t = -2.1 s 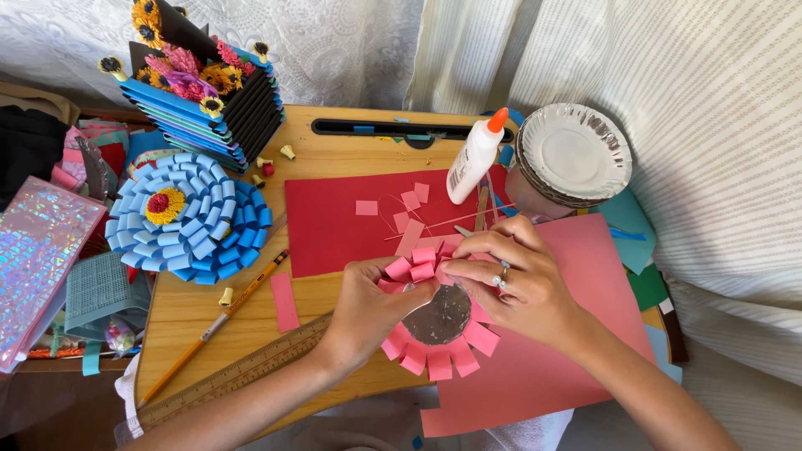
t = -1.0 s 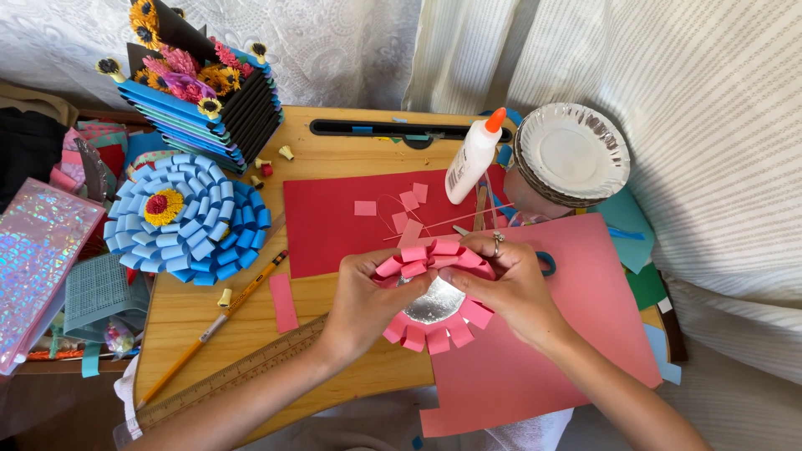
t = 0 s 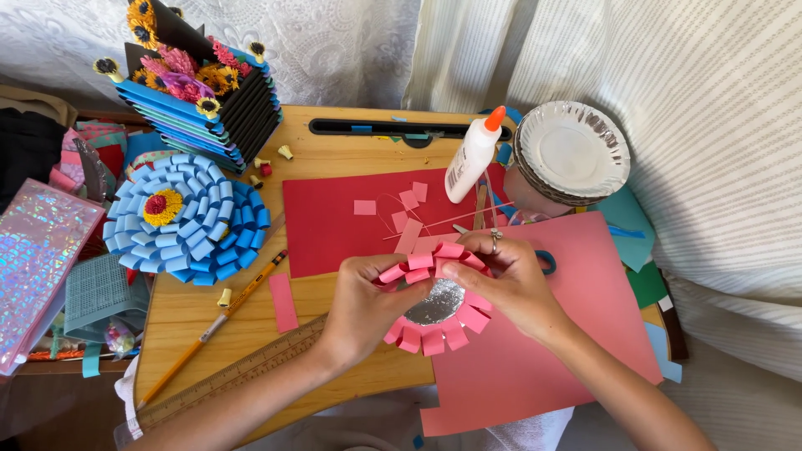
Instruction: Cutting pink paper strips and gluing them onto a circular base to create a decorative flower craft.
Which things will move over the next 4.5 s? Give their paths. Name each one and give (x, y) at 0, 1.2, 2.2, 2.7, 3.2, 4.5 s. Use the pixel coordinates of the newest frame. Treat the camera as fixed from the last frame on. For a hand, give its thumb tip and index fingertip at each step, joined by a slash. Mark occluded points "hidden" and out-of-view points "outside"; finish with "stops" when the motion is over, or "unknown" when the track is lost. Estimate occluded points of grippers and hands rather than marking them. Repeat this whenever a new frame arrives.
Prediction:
left hand: (436, 287)/(435, 290) (441, 280)/(442, 268) (432, 303)/(431, 289) (436, 297)/(437, 287) (429, 287)/(421, 295) (437, 296)/(431, 296)
right hand: (441, 270)/(450, 275) (451, 256)/(440, 258) (448, 266)/(447, 260) (450, 269)/(447, 259) (450, 266)/(442, 259) (445, 273)/(444, 257)

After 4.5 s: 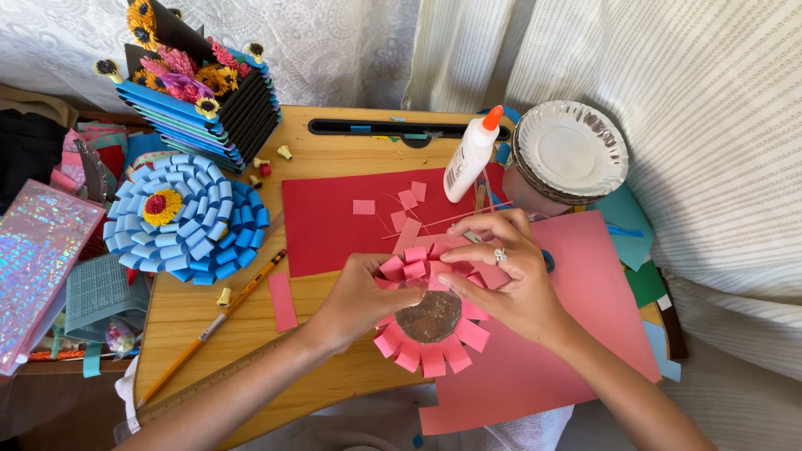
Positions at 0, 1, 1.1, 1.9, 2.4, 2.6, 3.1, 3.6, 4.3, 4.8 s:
pink paper flower on round foil base: (430, 312) (428, 312) (428, 312) (426, 288) (408, 269) (401, 265) (401, 267) (404, 265) (404, 276) (404, 263)
small pink paper loop petal: (440, 276) (438, 267) (438, 267) (435, 255) (416, 236) (407, 231) (408, 232) (405, 229) (412, 242) (405, 229)
left hand: (435, 295)/(430, 295) (433, 287)/(432, 291) (434, 286)/(431, 292) (435, 266)/(428, 278) (415, 245)/(403, 258) (412, 239)/(395, 253) (411, 242)/(405, 252) (407, 244)/(406, 244) (413, 249)/(411, 262) (405, 242)/(406, 248)
right hand: (443, 273)/(442, 257) (439, 269)/(442, 261) (438, 269)/(439, 262) (435, 278)/(436, 255) (410, 252)/(414, 227) (401, 248)/(408, 232) (399, 244)/(408, 241) (416, 247)/(420, 245) (407, 253)/(409, 241) (454, 204)/(441, 199)

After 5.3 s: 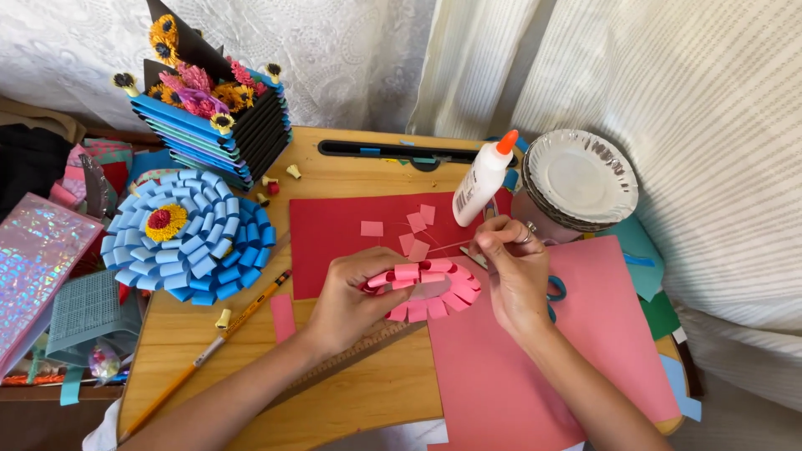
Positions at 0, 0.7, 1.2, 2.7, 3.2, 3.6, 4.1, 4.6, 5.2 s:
small pink paper loop petal: (406, 278) (412, 254) stops
left hand: (412, 284)/(422, 278) (414, 267)/(410, 274) stops
right hand: (480, 234)/(493, 246) (473, 230)/(484, 238) (470, 225)/(470, 219) (490, 219)/(469, 216) (488, 224)/(467, 225) (477, 234)/(477, 228) (480, 228)/(472, 233) (490, 222)/(483, 242) (440, 258)/(452, 203)

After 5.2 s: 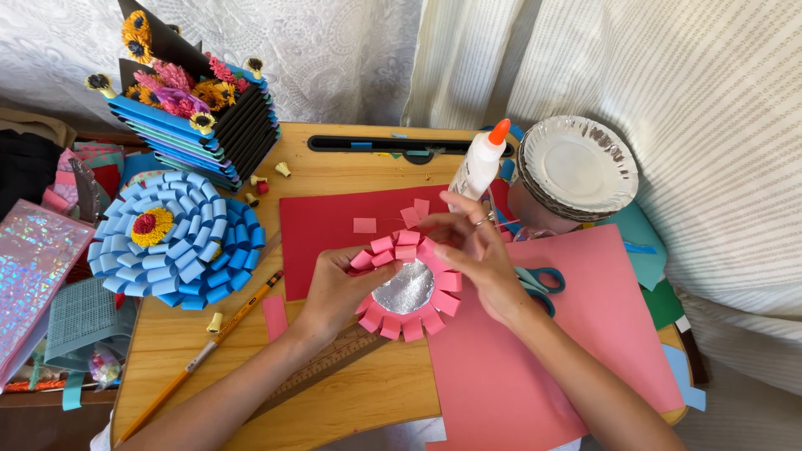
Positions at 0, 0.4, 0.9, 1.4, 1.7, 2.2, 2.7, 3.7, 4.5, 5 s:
pink paper flower on round foil base: (405, 286) (408, 290) (411, 286) (406, 247) (412, 241) (407, 248) (409, 250) (407, 253) (382, 306) (382, 306)
small pink paper loop petal: (405, 253) (414, 257) (411, 247) (388, 217) (381, 230) (379, 227) (381, 228) (378, 237) (380, 243) (408, 263)
left hand: (410, 265)/(402, 272) (414, 269)/(411, 280) (412, 260)/(405, 269) (385, 235)/(391, 236) (388, 238)/(392, 226) (369, 247)/(380, 205) (371, 239)/(378, 210) (364, 231)/(375, 221) (369, 243)/(375, 262) (403, 275)/(408, 280)
right hand: (433, 251)/(444, 194) (415, 277)/(424, 216) (423, 252)/(424, 204) (454, 220)/(440, 203) (435, 245)/(441, 215) (431, 249)/(438, 214) (434, 250)/(440, 216) (430, 250)/(437, 216) (417, 255)/(413, 229) (420, 264)/(414, 262)

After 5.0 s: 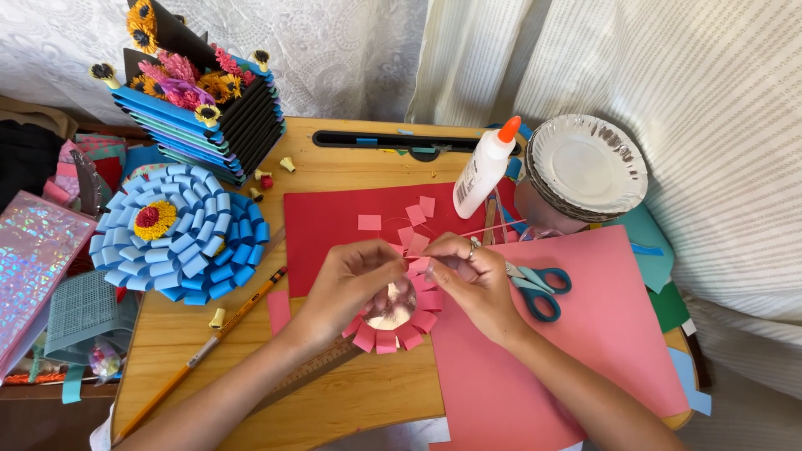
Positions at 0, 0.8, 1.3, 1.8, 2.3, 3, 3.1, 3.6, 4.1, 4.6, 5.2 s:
white glue bottle with orange cap: (484, 170) (483, 168) (522, 171) (574, 250) (540, 248) (529, 248) (528, 248) (527, 249) (552, 244) (564, 258) (572, 271)
small pink paper loop petal: (414, 262) (416, 271) (418, 274) (421, 285) (420, 279) (417, 280) (417, 280) (417, 280) (416, 275) (426, 290) (427, 282)
left hand: (408, 274)/(412, 278) (411, 273)/(413, 256) (410, 278)/(414, 254) (414, 284)/(418, 277) (418, 285)/(419, 270) (415, 285)/(417, 272) (417, 288)/(418, 275) (417, 287)/(416, 275) (408, 279)/(412, 267) (411, 298)/(412, 303) (417, 288)/(417, 294)
right hand: (425, 262)/(419, 261) (452, 202)/(504, 153) (495, 184)/(521, 161) (564, 243)/(546, 245) (523, 238)/(509, 243) (518, 241)/(498, 241) (514, 244)/(497, 242) (517, 254)/(496, 243) (538, 233)/(520, 236) (585, 249)/(544, 250) (589, 255)/(556, 262)

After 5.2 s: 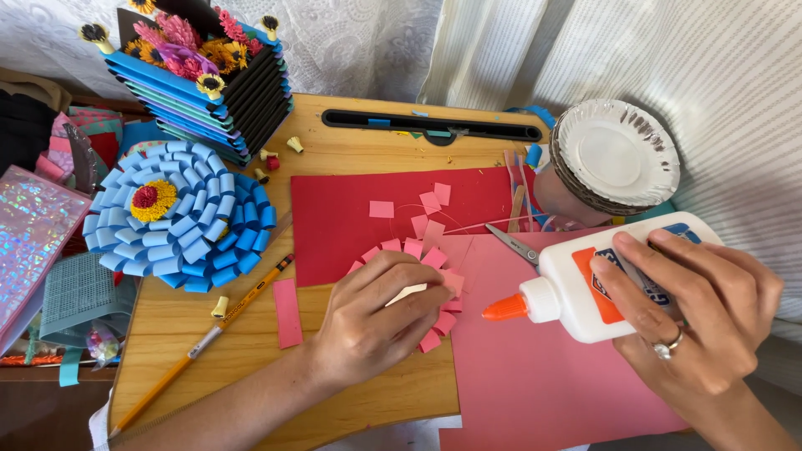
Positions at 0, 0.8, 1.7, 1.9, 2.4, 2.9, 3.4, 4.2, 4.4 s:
pink paper flower on round foil base: (403, 298) (403, 298) (403, 298) (403, 298) (403, 298) (403, 298) (403, 298) (379, 262) (376, 260)
white glue bottle with orange cap: (619, 278) (613, 276) (563, 278) (564, 278) (585, 259) (514, 133) (498, 145) stops
small pink paper loop petal: (452, 283) (454, 282) (442, 257) (443, 257) (441, 255) (411, 228) (390, 218) (437, 215) (443, 211)
left hand: (441, 289)/(442, 297) (444, 298)/(447, 294) (438, 281)/(445, 256) (437, 281)/(444, 256) (431, 277)/(442, 252) (401, 240)/(407, 217) (384, 224)/(391, 201) (378, 233)/(356, 218) (356, 233)/(319, 239)
right hand: (638, 261)/(599, 266) (635, 266)/(585, 264) (535, 285)/(521, 269) (540, 292)/(522, 268) (565, 260)/(550, 252) (496, 142)/(515, 117) (476, 168)/(516, 117) (428, 220)/(432, 223) (437, 211)/(438, 210)

